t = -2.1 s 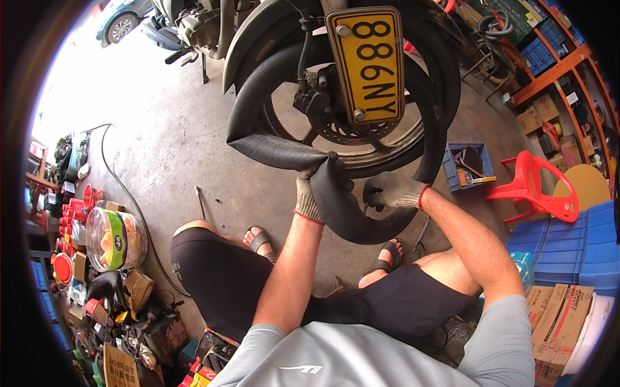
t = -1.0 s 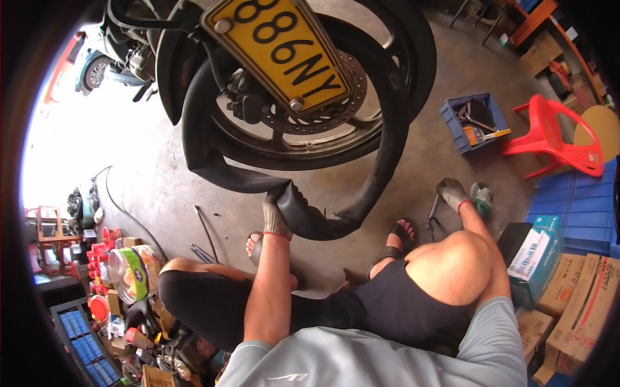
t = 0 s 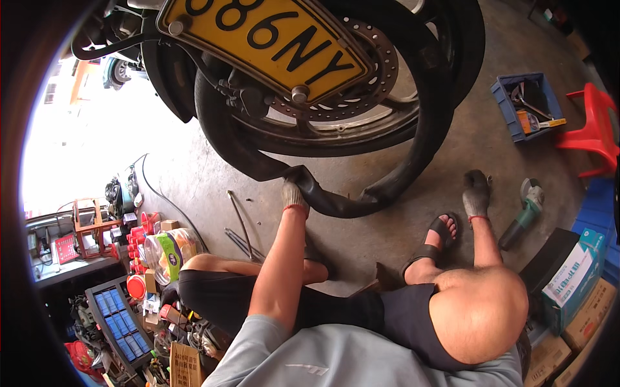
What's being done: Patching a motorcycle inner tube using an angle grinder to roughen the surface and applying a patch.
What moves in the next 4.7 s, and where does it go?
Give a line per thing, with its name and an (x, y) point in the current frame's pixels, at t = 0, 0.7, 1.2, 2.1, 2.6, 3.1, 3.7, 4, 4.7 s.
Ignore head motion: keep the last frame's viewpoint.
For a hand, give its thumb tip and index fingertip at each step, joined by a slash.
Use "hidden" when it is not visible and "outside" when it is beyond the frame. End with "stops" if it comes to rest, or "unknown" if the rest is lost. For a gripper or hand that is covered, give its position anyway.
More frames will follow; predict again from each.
black rubber inner tube: (334, 204) (360, 208) (359, 209) (359, 217) (340, 219) (350, 249) (367, 226) (361, 218) (359, 203)
left hand: (283, 172)/(292, 170) (313, 169)/(322, 168) (313, 174)/(317, 170) (322, 186)/(324, 179) (324, 205)/(328, 204) (341, 225)/(343, 221) (341, 211)/(346, 207) (320, 190)/(326, 185) (336, 180)/(339, 181)
right hand: (459, 175)/(460, 174) (394, 209)/(394, 204) (392, 210)/(388, 207) (445, 137)/(448, 126) (431, 25)/(426, 13) (414, 17)/outside (399, 200)/(387, 186) (388, 220)/(382, 205) (381, 208)/(381, 200)

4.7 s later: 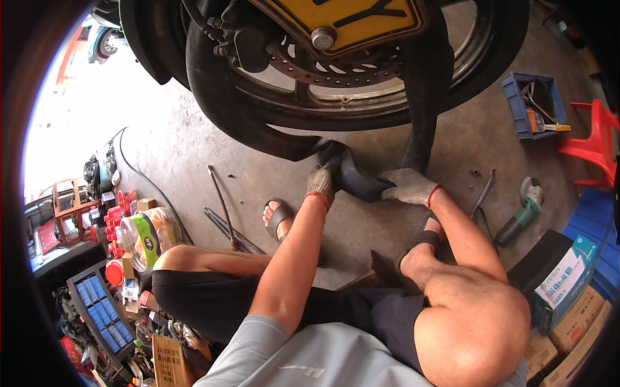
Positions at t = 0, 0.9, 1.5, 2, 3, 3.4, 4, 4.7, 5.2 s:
blue plastic tool bin: (535, 105) (535, 105) (535, 105) (535, 105) (511, 117) (506, 122) stops
dark square rubber mat: (542, 96) (542, 96) (542, 96) (542, 96) (542, 96) (523, 114) (566, 123) (448, 154) (448, 154)
left hand: (335, 157)/(337, 158) (330, 172)/(332, 170) (319, 172)/(320, 173) (335, 204)/(336, 214) (399, 236)/(392, 241) (393, 237)/(389, 245) (398, 233)/(392, 241) (396, 237)/(390, 245) (386, 239)/(380, 247)
right hand: (385, 192)/(384, 182) (387, 181)/(390, 176) (379, 199)/(379, 179) (459, 143)/(458, 137) (492, 147)/(492, 139) (509, 105)/(511, 94) (575, 134)/(577, 135) (518, 124)/(519, 126) (507, 105)/(526, 97)

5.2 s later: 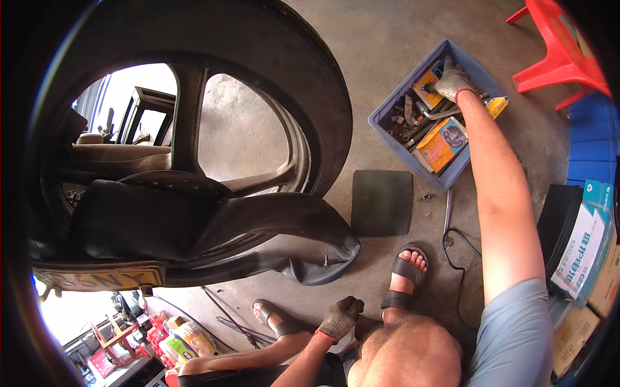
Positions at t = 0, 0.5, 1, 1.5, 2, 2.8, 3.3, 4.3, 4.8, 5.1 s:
orange and blue patch box: (432, 84) (455, 99) (369, 280) (384, 254) (380, 245) (386, 243) stops
foil sheet of tire patches: hidden hidden hidden (363, 276) (366, 266) (368, 271) (370, 272) (375, 286) (372, 280) (375, 280)
left hand: (358, 304)/(359, 310) (367, 289)/(369, 294) (371, 288)/(372, 278) (358, 283)/(363, 276) (364, 273)/(368, 268) (361, 269)/(371, 269) (357, 280)/(357, 276) (371, 292)/(370, 272) (371, 294)/(370, 270) (378, 293)/(370, 268)
right hand: (432, 86)/(449, 58) (470, 85)/(473, 80) (388, 250)/(395, 244) (406, 221)/(410, 218) (400, 222)/(400, 219) (387, 270)/(384, 267) (395, 277)/(391, 274) (389, 279)/(383, 282) (384, 279)/(386, 274) (378, 287)/(384, 273)

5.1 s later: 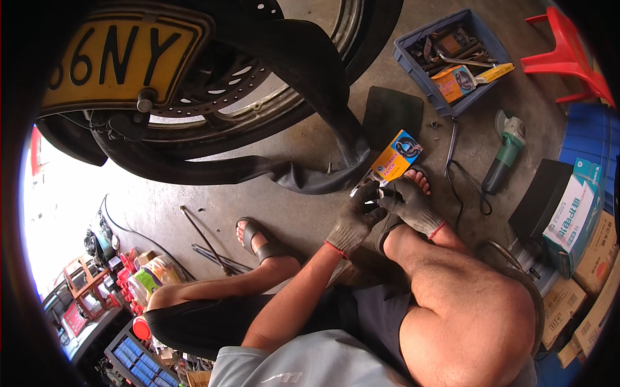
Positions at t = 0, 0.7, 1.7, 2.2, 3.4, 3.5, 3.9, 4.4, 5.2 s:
left hand: (382, 210)/(376, 182) (383, 215)/(375, 188) (382, 212)/(374, 187) (384, 209)/(372, 185) (382, 207)/(372, 185) (382, 207)/(371, 185) (384, 209)/(371, 184) (370, 209)/(370, 187) (370, 204)/(372, 184)

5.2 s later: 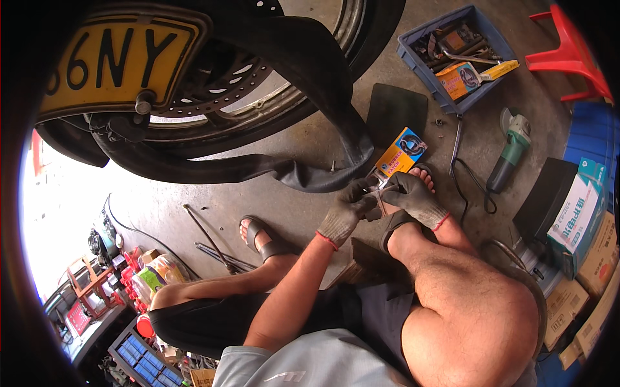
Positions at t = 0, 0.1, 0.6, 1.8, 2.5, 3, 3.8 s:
foil sheet of tire patches: (379, 201) (380, 201) (374, 209) (369, 202) (367, 192) stops
small foil-backed patch: hidden hidden hidden hidden hidden (386, 215) (415, 108)
left hand: (374, 202)/(376, 181) (375, 200)/(376, 179) (371, 197)/(371, 192) (364, 182)/(371, 183) (376, 202)/(372, 181) (379, 207)/(374, 182) (377, 200)/(374, 190)
right hand: (384, 196)/(387, 192) (384, 195)/(387, 191) (380, 198)/(382, 189) (383, 195)/(385, 191) (380, 194)/(386, 190) (378, 195)/(382, 192) (394, 177)/(394, 182)

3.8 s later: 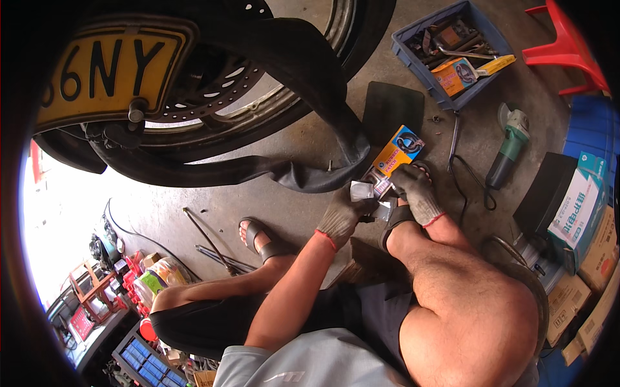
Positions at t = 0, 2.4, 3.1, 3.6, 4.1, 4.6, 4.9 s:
foil sheet of tire patches: (362, 191) (356, 178) (366, 180) (363, 181) (365, 185) (394, 160) (390, 162)
left hand: (373, 200)/(370, 190) (354, 185)/(357, 179) (358, 185)/(362, 178) (360, 188)/(354, 184) (366, 188)/(368, 183) (361, 191)/(356, 188) (368, 203)/(365, 186)
right hand: (389, 176)/(389, 181) (359, 191)/(366, 186) (378, 183)/(375, 181) (369, 196)/(374, 180) (380, 178)/(379, 167) (392, 168)/(392, 164) (401, 164)/(399, 154)

